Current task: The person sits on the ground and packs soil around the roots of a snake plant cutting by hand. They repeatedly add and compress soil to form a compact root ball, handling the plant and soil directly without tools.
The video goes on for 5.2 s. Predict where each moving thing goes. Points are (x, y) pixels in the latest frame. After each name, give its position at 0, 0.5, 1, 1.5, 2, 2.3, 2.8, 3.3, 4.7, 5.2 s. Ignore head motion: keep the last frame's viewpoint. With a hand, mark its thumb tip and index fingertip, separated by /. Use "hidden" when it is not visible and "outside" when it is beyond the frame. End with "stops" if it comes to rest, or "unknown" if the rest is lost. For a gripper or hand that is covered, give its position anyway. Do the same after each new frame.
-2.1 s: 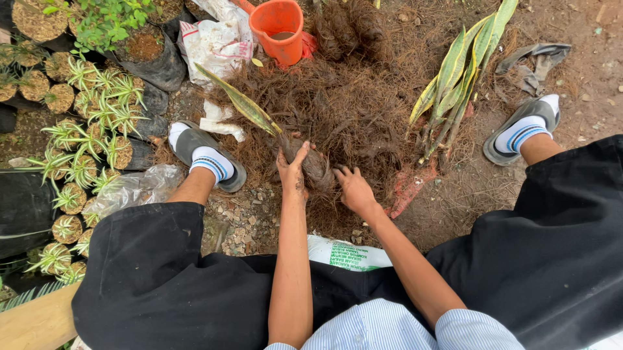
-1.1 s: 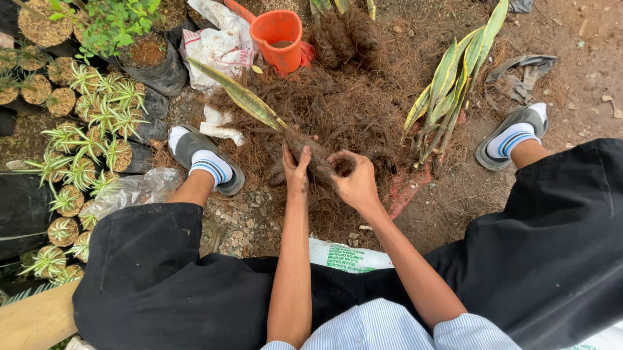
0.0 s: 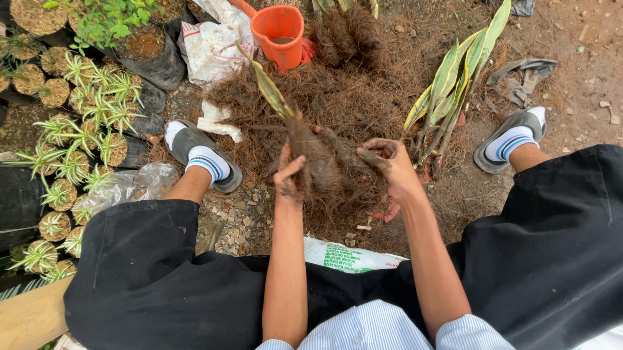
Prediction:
snake plant cutting with brown root ball: (311, 152) (314, 159) (313, 163) (310, 170) (314, 169) (314, 147) (313, 164) (319, 164) (325, 164) (327, 170)
left hand: (307, 162)/(303, 119) (311, 162)/(324, 134) (310, 152)/(302, 137) (303, 156)/(296, 139) (312, 161)/(308, 144) (303, 139)/(290, 127) (299, 138)/(297, 140) (280, 140)/(289, 159) (307, 139)/(304, 136) (295, 136)/(302, 145)
right hand: (360, 150)/(364, 149) (342, 159)/(351, 155) (335, 166)/(339, 159) (340, 171)/(338, 157) (344, 153)/(339, 161) (336, 154)/(339, 152) (348, 153)/(336, 151) (353, 151)/(342, 150) (353, 151)/(345, 148) (353, 145)/(348, 145)

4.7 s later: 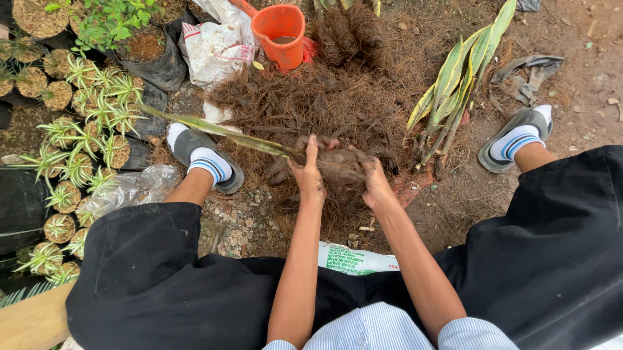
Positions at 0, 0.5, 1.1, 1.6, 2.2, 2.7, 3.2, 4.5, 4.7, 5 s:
snake plant cutting with brown root ball: (329, 164) (331, 170) (332, 170) (334, 171) (332, 169) (337, 167) (329, 167) (310, 151) (311, 151) (317, 171)
left hand: (312, 139)/(309, 136) (299, 136)/(306, 145) (301, 141)/(307, 150) (306, 139)/(319, 159) (310, 137)/(318, 153) (319, 139)/(322, 156) (301, 141)/(311, 142) (334, 144)/(314, 139) (334, 143)/(317, 138) (310, 143)/(310, 148)
right hand: (358, 151)/(350, 148) (358, 146)/(353, 146) (355, 149)/(348, 149) (356, 146)/(348, 151) (358, 146)/(344, 152) (374, 143)/(363, 148) (363, 148)/(351, 149) (345, 158)/(338, 162) (338, 160)/(339, 154) (341, 156)/(335, 160)

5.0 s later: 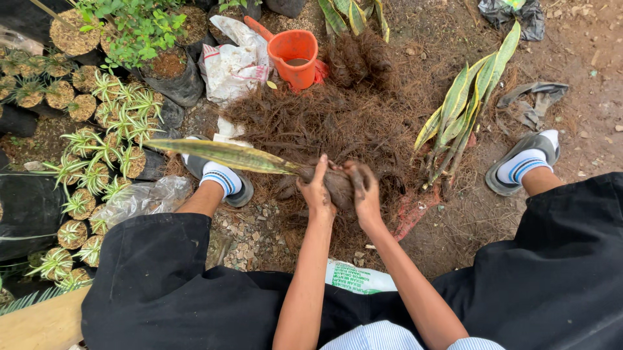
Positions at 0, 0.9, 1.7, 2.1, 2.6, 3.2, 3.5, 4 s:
snake plant cutting with brown root ball: (330, 183) (352, 180) (345, 188) (347, 183) (347, 182) (346, 186) (346, 180) (342, 178)
left hand: (324, 155)/(324, 159) (334, 154)/(334, 161) (316, 154)/(325, 173) (319, 155)/(327, 177) (326, 153)/(323, 171) (325, 154)/(320, 165) (327, 152)/(323, 162) (320, 152)/(319, 159)
right hand: (354, 169)/(347, 172) (381, 167)/(371, 167) (368, 168)/(358, 172) (375, 168)/(363, 172) (371, 165)/(357, 173) (369, 165)/(365, 172) (380, 167)/(371, 165) (373, 168)/(365, 165)

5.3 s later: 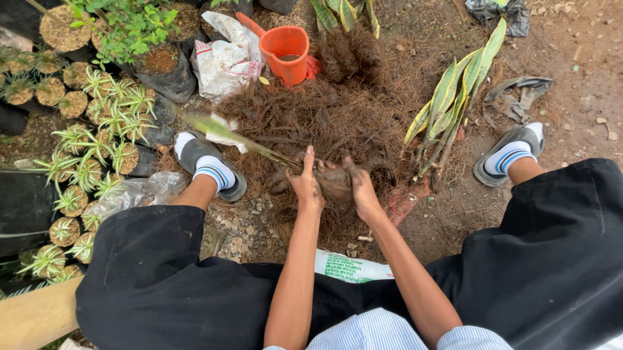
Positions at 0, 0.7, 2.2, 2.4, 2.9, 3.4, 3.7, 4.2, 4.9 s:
snake plant cutting with brown root ball: (327, 179) (317, 166) (318, 168) (316, 165) (320, 161) (316, 165) (329, 164) (319, 162) (320, 169)
left hand: (311, 145)/(313, 153) (323, 153)/(299, 158) (320, 152)/(316, 151) (326, 152)/(318, 143) (317, 151)/(313, 144) (330, 154)/(324, 150) (345, 158)/(334, 153) (328, 154)/(310, 146) (315, 152)/(290, 159)
right hand: (351, 161)/(336, 170) (349, 168)/(344, 167) (346, 163)/(333, 172) (344, 166)/(337, 166) (344, 166)/(344, 166) (349, 164)/(348, 165) (367, 159)/(356, 160) (358, 161)/(356, 161) (330, 185)/(340, 167)

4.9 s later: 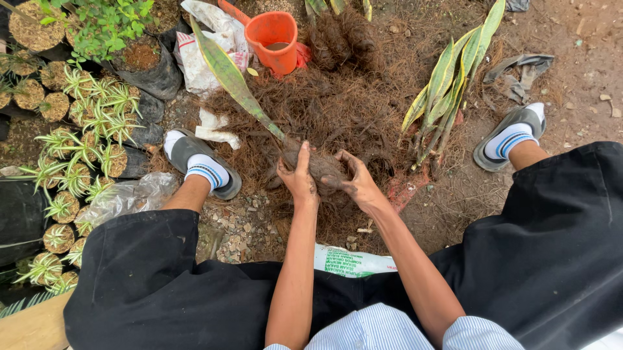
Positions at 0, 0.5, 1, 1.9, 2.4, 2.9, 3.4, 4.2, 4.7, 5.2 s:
snake plant cutting with brown root ball: (313, 163) (316, 164) (314, 165) (321, 155) (331, 149) (340, 148) (323, 169) (321, 159) (316, 166) (312, 168)
left hand: (308, 146)/(282, 154) (308, 147)/(285, 149) (304, 146)/(295, 144) (304, 145)/(310, 135) (317, 146)/(312, 133) (331, 144)/(317, 128) (295, 144)/(297, 149) (304, 148)/(308, 129) (303, 147)/(300, 145) (299, 149)/(299, 147)
right hand: (324, 181)/(334, 161) (333, 175)/(343, 153) (329, 183)/(343, 152) (335, 174)/(345, 151) (338, 172)/(357, 150) (345, 159)/(364, 141) (348, 149)/(342, 154) (349, 161)/(344, 155) (319, 183)/(331, 159) (328, 176)/(337, 153)

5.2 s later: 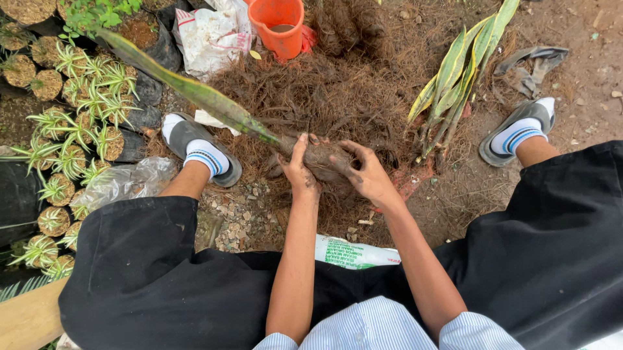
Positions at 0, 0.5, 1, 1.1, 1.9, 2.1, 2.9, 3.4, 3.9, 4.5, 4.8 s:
left hand: (304, 138)/(304, 135) (302, 138)/(305, 136) (306, 128)/(301, 125) (295, 126)/(296, 129) (262, 129)/(279, 149) (282, 129)/(294, 137) (290, 127)/(298, 148) (271, 131)/(284, 143) (282, 134)/(295, 158) (275, 136)/(286, 162) (265, 147)/(289, 146)
right hand: (333, 166)/(343, 142) (336, 163)/(343, 145) (328, 168)/(344, 147) (327, 171)/(338, 145) (345, 162)/(331, 141) (354, 139)/(336, 150) (349, 139)/(345, 147) (338, 169)/(333, 137) (356, 138)/(343, 137) (370, 154)/(339, 140) (376, 144)/(356, 143)

